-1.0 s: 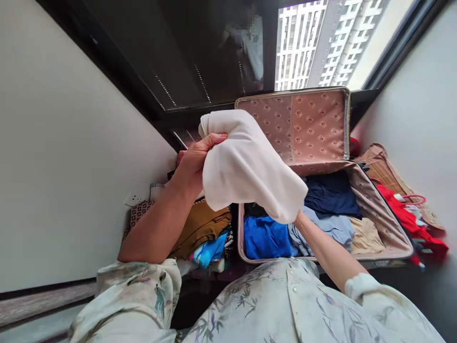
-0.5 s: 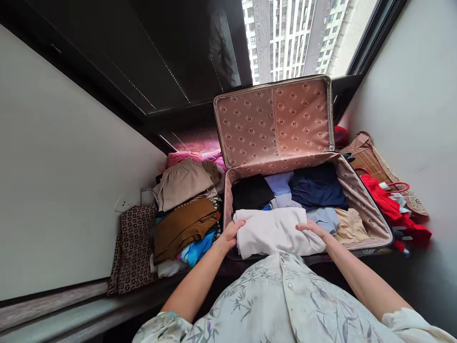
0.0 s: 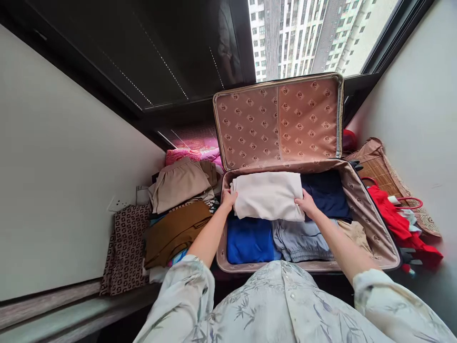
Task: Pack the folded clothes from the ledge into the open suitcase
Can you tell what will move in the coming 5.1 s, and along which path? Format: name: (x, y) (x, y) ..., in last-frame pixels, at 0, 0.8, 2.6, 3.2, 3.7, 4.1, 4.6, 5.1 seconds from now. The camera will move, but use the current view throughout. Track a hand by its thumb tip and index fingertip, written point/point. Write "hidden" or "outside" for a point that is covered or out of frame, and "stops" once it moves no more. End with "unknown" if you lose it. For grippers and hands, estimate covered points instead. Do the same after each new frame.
white folded garment: (268, 195) (266, 198) (257, 196) (255, 196) (256, 196) (254, 197) (261, 196) (260, 199)
red garment: (386, 210) (386, 210) (386, 210) (374, 201) (379, 180) (285, 188) stops
right hand: (294, 200)/(295, 190) (274, 208)/(275, 197) (392, 235)/(389, 225) (382, 213)/(376, 208) (384, 182)/(373, 180) (299, 202)/(299, 190) (339, 216)/(337, 207) (328, 225)/(324, 219)

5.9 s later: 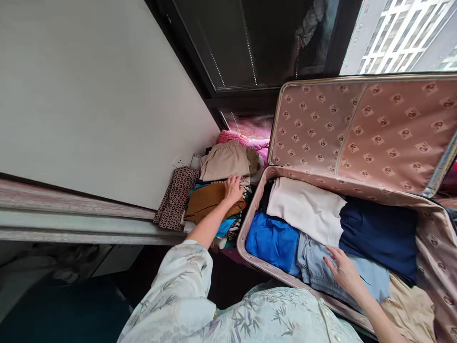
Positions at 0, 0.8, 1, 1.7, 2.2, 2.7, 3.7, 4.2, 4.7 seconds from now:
beige folded trousers: (225, 162) (226, 159) (220, 175) (266, 238) (295, 204) (293, 203) (296, 193) stops
navy shorts with red and white stripes: hidden (220, 163) (220, 163) (220, 163) (220, 163) (220, 163) (269, 214) (297, 244) (288, 235)
left hand: (245, 187)/(244, 177) (217, 156)/(218, 154) (215, 157)/(219, 157) (261, 219)/(259, 222) (282, 196)/(289, 183) (266, 199)/(269, 193) unknown
right hand: (325, 256)/(323, 249) (282, 237)/(283, 228) (252, 224)/(265, 197) (299, 249)/(297, 248) (311, 206)/(326, 196) (290, 232)/(292, 221) (283, 219)/(290, 209) unknown

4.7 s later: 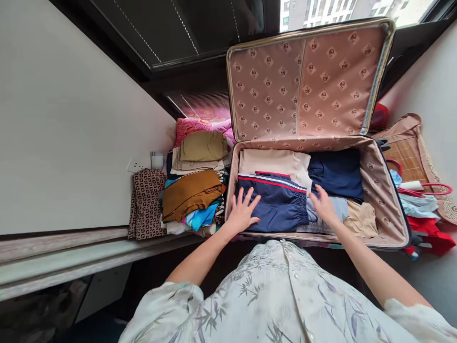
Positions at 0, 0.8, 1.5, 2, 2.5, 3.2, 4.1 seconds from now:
khaki folded shorts: (204, 146) (204, 146) (195, 142) (183, 118) (254, 191) (346, 174) (340, 177)
left hand: (255, 218)/(257, 196) (243, 186)/(245, 179) (206, 155)/(208, 148) (176, 124)/(177, 122) (237, 190)/(239, 185) (313, 173)/(305, 161) (259, 176)/(261, 171)

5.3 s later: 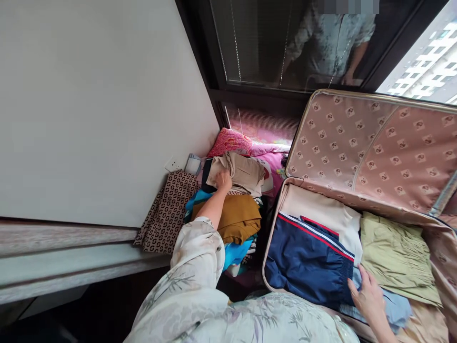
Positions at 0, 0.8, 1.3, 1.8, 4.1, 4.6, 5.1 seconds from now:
taupe folded shorts: (239, 173) hidden hidden (240, 174) (419, 301) (412, 300) (407, 303)
right hand: (349, 276)/(357, 265) (346, 280)/(348, 272) (346, 279)/(346, 271) (342, 267)/(341, 258) (424, 336)/(413, 294) (403, 327)/(391, 293) (337, 287)/(328, 269)

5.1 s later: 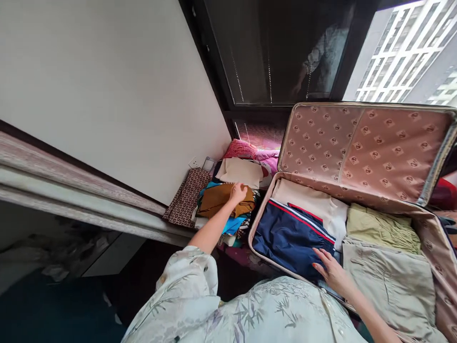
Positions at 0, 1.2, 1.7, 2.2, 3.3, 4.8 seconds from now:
cream folded garment: (241, 172) (241, 171) (260, 184) (292, 206) (355, 214) (358, 234)
navy shorts with red and white stripes: hidden (226, 172) (226, 172) (226, 172) (226, 172) (236, 173)
left hand: (247, 188)/(247, 185) (234, 168)/(233, 169) unknown
right hand: (315, 262)/(311, 249) (298, 258)/(291, 244) (275, 222)/(279, 212) (307, 216)/(309, 213) (390, 226)/(399, 220) (335, 252)/(345, 246)

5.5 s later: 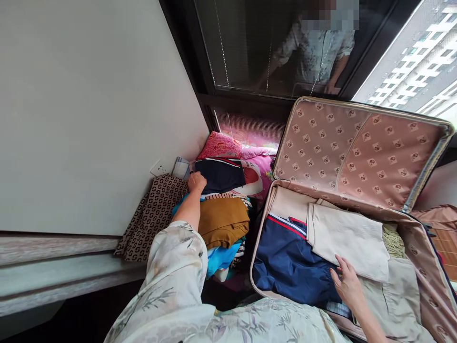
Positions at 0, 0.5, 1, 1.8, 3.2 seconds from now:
navy shorts with red and white stripes: (222, 163) (226, 152) (311, 216) (355, 278) (329, 268)
right hand: (332, 267)/(333, 256) (325, 261)/(325, 250) unknown

